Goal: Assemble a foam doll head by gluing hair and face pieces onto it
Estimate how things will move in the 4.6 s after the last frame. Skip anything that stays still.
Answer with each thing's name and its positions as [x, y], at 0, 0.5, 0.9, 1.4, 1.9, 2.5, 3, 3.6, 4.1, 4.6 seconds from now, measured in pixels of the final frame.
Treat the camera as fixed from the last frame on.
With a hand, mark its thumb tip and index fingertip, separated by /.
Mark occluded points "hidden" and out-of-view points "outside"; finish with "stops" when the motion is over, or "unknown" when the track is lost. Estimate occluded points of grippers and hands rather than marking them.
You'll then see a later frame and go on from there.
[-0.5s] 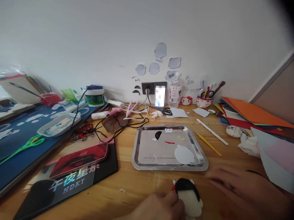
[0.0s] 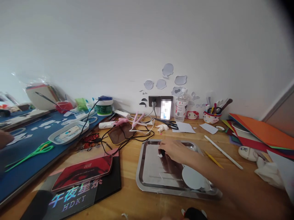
black semicircle foam hair piece: [161, 152] [171, 140] [197, 183] [192, 175] [197, 192] [194, 216] [192, 213] [195, 213] [197, 214] [197, 215]
right hand: [168, 152]/[161, 155] [175, 141]/[171, 141] [197, 179]/[190, 169] [210, 188]/[201, 172] [207, 197]/[197, 183] outside/[193, 211] [202, 217]/[194, 208] [203, 217]/[193, 211] outside/[204, 218] outside

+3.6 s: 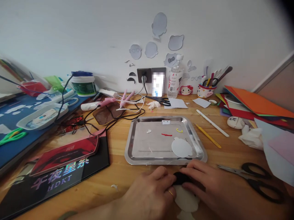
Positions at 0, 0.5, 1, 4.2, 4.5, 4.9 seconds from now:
black semicircle foam hair piece: [181, 178] [183, 178] [183, 180] [187, 179] stops
left hand: [173, 195]/[171, 194] [177, 194]/[173, 194] [174, 177]/[182, 181] [184, 183]/[174, 183] stops
right hand: [188, 179]/[179, 176] [197, 182]/[189, 180] [195, 182]/[189, 183] unknown

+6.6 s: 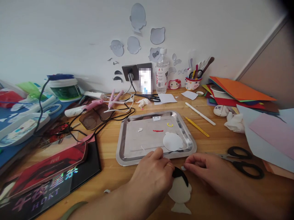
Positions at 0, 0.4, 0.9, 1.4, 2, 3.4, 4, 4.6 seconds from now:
black semicircle foam hair piece: [178, 172] [178, 172] [177, 172] [177, 172] [172, 172] hidden [161, 145] [161, 145]
black foam fringe with sideburns: [185, 179] [185, 179] [185, 179] [185, 179] [185, 179] [185, 179] [185, 179] [171, 172]
left hand: [171, 175]/[170, 174] [174, 174]/[168, 179] [175, 175]/[168, 180] [175, 176]/[167, 178] [155, 160]/[158, 162] [150, 149]/[152, 148] [149, 148]/[152, 148] [162, 171]/[161, 173]
right hand: [186, 164]/[187, 172] [188, 161]/[192, 169] [189, 164]/[187, 167] [189, 169]/[182, 170] [181, 172]/[173, 168] unknown

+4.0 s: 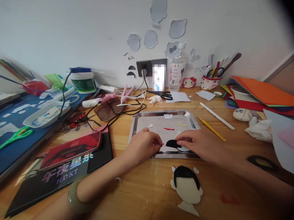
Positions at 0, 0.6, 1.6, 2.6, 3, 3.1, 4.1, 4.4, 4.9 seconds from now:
black foam fringe with sideburns: [185, 172] [182, 171] [184, 172] [189, 135] [189, 135] [189, 135] hidden hidden hidden
cream foam round face piece: [187, 188] [187, 188] [187, 188] [186, 181] [185, 175] [186, 172] [180, 134] [181, 135] [194, 139]
left hand: [160, 145]/[162, 145] [173, 169]/[172, 171] [164, 154]/[167, 149] [180, 196]/[176, 179] [180, 188]/[187, 167] [180, 179]/[184, 160] [177, 133]/[173, 136] [179, 135]/[173, 137] [186, 174]/[180, 173]
right hand: [180, 139]/[176, 141] [190, 175]/[182, 166] [192, 170]/[192, 172] [193, 190]/[186, 168] [195, 180]/[187, 171] [196, 171]/[190, 163] [186, 135]/[193, 148] [191, 133]/[189, 140] [202, 138]/[203, 145]

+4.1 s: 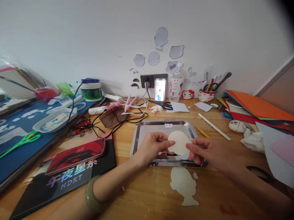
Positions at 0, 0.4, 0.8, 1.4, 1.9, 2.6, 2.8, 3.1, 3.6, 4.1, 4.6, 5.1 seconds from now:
cream foam round face piece: [179, 143] [181, 144] [193, 148] [191, 152] [191, 153] [189, 141] [179, 142] [175, 145] [176, 150] [174, 150] [173, 151] [175, 154]
cream foam head base with neck: [184, 184] [184, 184] [184, 184] [186, 182] [189, 185] [167, 147] [179, 160] [179, 164] [177, 170] [174, 163] [173, 165] [175, 167]
left hand: [176, 142]/[173, 144] [179, 143]/[173, 145] [185, 181]/[180, 181] [175, 186]/[179, 179] [173, 183]/[180, 171] [176, 152]/[178, 144] [185, 161]/[188, 145] [183, 167]/[188, 148] [181, 173]/[190, 149] [162, 131]/[187, 140] [160, 131]/[188, 141] [171, 138]/[187, 145]
right hand: [185, 144]/[191, 156] [189, 142]/[188, 149] [199, 146]/[200, 154] [197, 149]/[197, 155] [198, 151]/[196, 156] [199, 142]/[193, 138] [190, 141]/[184, 135] [186, 143]/[181, 134] [184, 159]/[176, 138] [183, 159]/[176, 139] [182, 162]/[174, 140] [181, 163]/[175, 139]

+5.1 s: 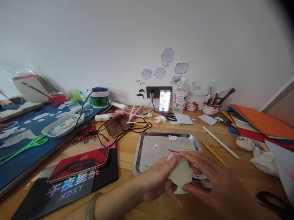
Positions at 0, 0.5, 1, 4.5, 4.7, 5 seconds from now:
cream foam round face piece: [181, 171] [179, 165] [178, 164] [175, 161] [172, 159] [175, 158]
cream foam head base with neck: [181, 186] [180, 182] [180, 180] [179, 181] [176, 179] [177, 168]
large black-handled scissors: [271, 204] [271, 204] [271, 204] [215, 169] [208, 170] [208, 166]
left hand: [177, 154]/[193, 162] [191, 179]/[195, 165] [190, 181]/[194, 164] [185, 166]/[186, 152] [185, 165]/[182, 149] [187, 173]/[182, 151]
right hand: [187, 182]/[180, 155] [189, 179]/[183, 153] [190, 177]/[184, 152] [197, 170]/[198, 162] [192, 171]/[195, 163] [193, 166]/[195, 161]

